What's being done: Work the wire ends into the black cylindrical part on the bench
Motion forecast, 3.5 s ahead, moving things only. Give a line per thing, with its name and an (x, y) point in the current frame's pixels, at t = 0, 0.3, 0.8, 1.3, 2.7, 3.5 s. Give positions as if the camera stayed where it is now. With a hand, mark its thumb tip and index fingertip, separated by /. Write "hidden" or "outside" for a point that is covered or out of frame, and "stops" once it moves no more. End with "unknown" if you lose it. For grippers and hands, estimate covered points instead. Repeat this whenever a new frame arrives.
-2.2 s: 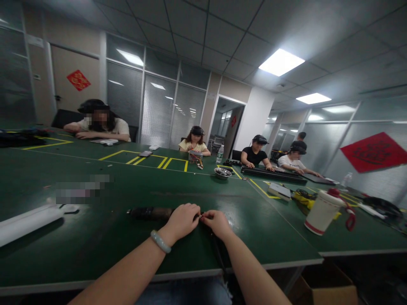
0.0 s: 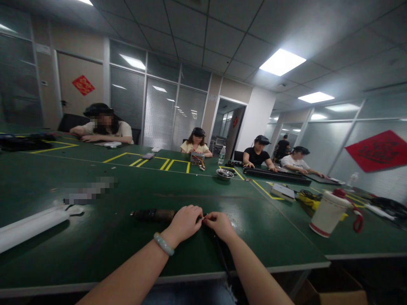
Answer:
black cylindrical electric tool with cord: (165, 215) (166, 215) (165, 215) (166, 216) (165, 216) (237, 207)
left hand: (200, 219)/(201, 219) (199, 219)/(201, 220) (200, 219)/(201, 219) (200, 219)/(200, 219) (197, 219)/(199, 218) (198, 221)/(203, 212)
right hand: (206, 220)/(204, 221) (205, 221)/(204, 222) (206, 219)/(204, 220) (205, 219)/(205, 221) (203, 219)/(203, 219) (265, 218)/(265, 222)

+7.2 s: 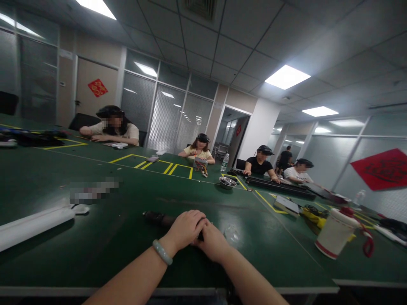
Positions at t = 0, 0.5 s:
left hand: (205, 220)/(206, 219) (208, 228)/(212, 216)
right hand: (194, 243)/(195, 225) (211, 231)/(211, 220)

